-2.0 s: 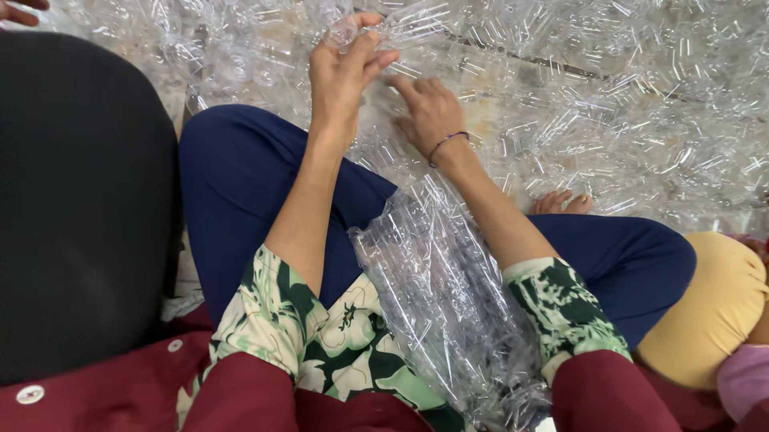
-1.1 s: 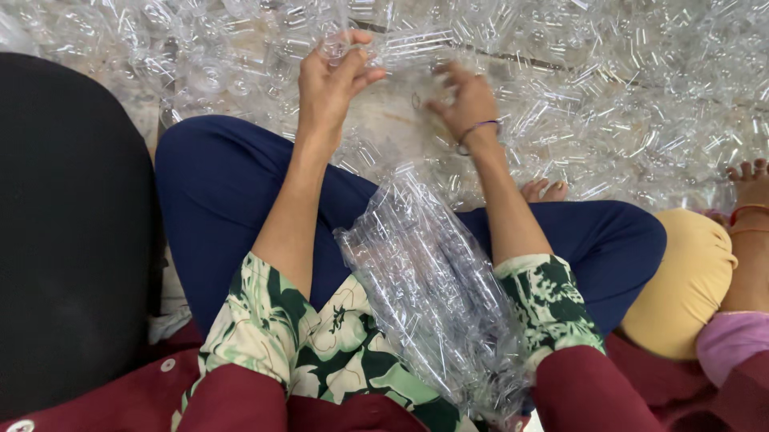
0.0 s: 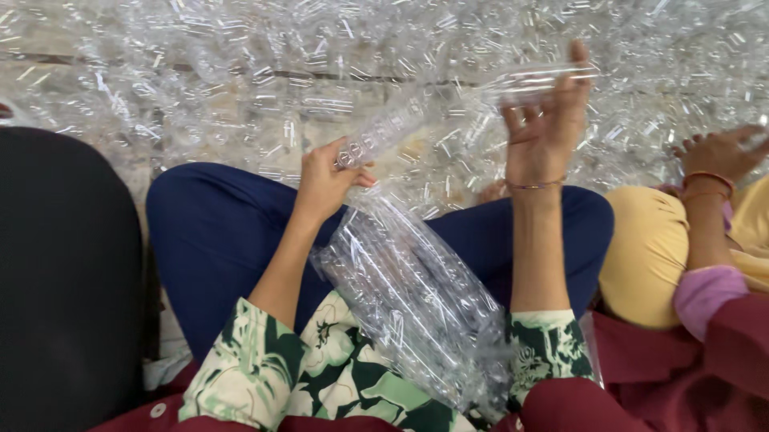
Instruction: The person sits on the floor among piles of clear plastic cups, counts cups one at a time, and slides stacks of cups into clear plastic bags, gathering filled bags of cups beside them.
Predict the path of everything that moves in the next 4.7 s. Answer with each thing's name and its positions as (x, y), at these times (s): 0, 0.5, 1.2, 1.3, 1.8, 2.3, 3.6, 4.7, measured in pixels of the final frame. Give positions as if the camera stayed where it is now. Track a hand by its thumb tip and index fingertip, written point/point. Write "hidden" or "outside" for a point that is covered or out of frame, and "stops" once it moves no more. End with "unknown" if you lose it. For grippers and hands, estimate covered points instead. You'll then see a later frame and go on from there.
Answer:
clear plastic bag filled with cup stacks: (411, 300) (411, 300) (402, 314) (396, 314) (428, 324) (435, 311) (452, 319) (428, 302)
stack of clear plastic cups: (415, 114) (551, 202) (625, 400) (569, 424) outside outside hidden hidden
left hand: (362, 161)/(368, 147) (418, 231)/(430, 187) (535, 378)/(534, 373) (516, 370)/(522, 368) outside (664, 431)/outside outside (596, 416)/(594, 373)
right hand: (562, 82)/(577, 48) (452, 251)/(476, 180) (592, 422)/(598, 395) outside/(592, 408) outside outside/(582, 430) outside/(565, 415) outside/(612, 420)

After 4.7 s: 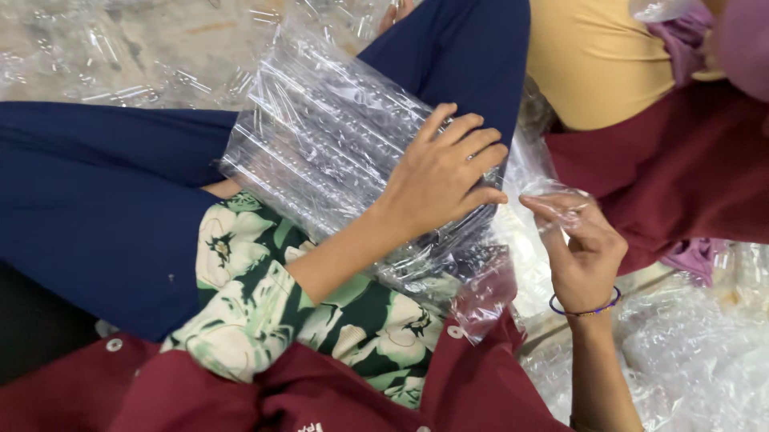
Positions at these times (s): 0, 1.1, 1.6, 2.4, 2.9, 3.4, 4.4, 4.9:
clear plastic bag filled with cup stacks: (354, 162) outside outside outside outside outside (280, 87) outside
right hand: (537, 221)/(528, 201) outside outside outside outside outside (466, 96)/outside outside

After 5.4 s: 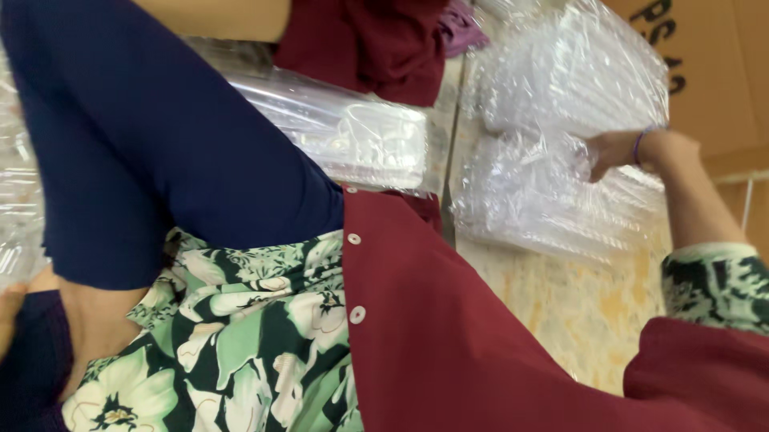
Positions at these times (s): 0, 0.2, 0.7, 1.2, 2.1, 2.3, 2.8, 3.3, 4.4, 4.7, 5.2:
clear plastic bag filled with cup stacks: (553, 194) (544, 192) (507, 35) stops
left hand: (24, 263)/(37, 287) (21, 262)/(37, 284) (54, 258)/(52, 274) (54, 220)/(32, 231) outside outside outside outside outside outside outside
right hand: (591, 182)/(586, 143) (591, 167)/(583, 131) (465, 57)/(445, 63) outside outside outside (242, 94)/(234, 78) (250, 73)/(243, 66) (18, 13)/(9, 41) (5, 8)/outside (241, 2)/(247, 2)

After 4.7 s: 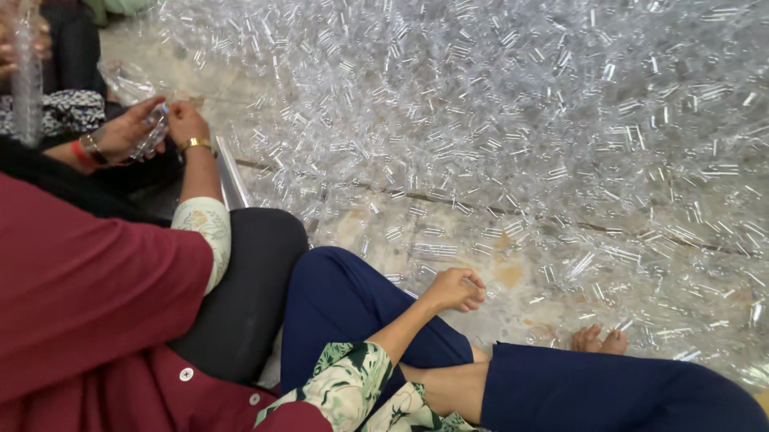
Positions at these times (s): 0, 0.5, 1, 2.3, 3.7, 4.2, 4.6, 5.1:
empty clear plastic bag: hidden hidden outside outside (467, 405) (474, 371) (444, 369) (467, 352)
left hand: (479, 292)/(481, 287) (469, 293)/(472, 293) (461, 301)/(464, 296) (474, 349)/(481, 351) (487, 308)/(499, 322) (467, 298)/(483, 306) (482, 294)/(482, 319) (458, 249)/(433, 276)
right hand: (619, 308)/(591, 305) outside outside outside (517, 296)/(514, 321) (499, 285)/(496, 304) (474, 305)/(475, 328) (532, 322)/(533, 307)

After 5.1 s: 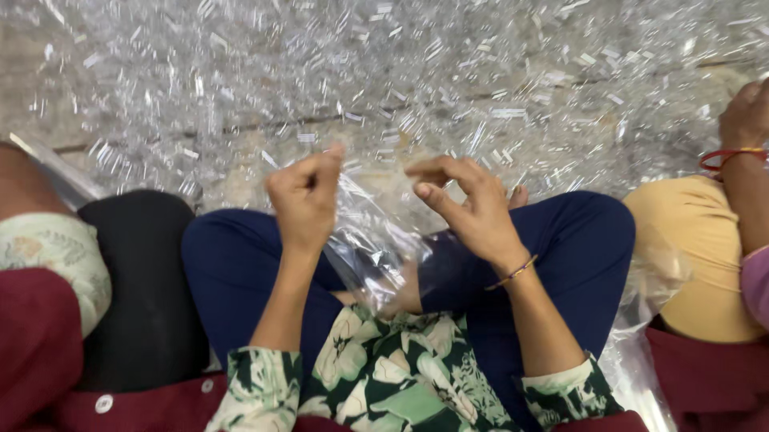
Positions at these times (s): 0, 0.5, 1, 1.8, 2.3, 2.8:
empty clear plastic bag: (379, 240) (395, 243) (373, 253) (403, 213) (379, 204) (214, 338)
left hand: (336, 148)/(325, 185) (348, 154)/(348, 156) (359, 213)/(355, 219) (322, 238)/(349, 229) (365, 242)/(384, 202) (442, 387)/(481, 309)
right hand: (423, 190)/(424, 178) (417, 200)/(434, 220) (414, 228)/(434, 229) (502, 185)/(517, 201) (460, 234)/(444, 226) (299, 343)/(259, 314)

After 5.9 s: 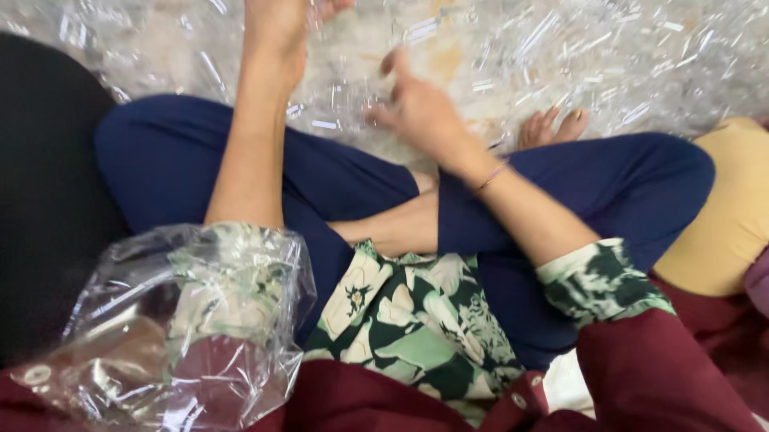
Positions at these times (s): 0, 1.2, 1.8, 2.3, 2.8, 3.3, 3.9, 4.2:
empty clear plastic bag: hidden (188, 317) (204, 323) (198, 334) (193, 331) (206, 317) (204, 311) (218, 288)
right hand: (377, 101)/(393, 63) (468, 1)/outside (410, 38)/(396, 23) (360, 114)/(353, 90) outside (424, 22)/outside (420, 35)/outside outside

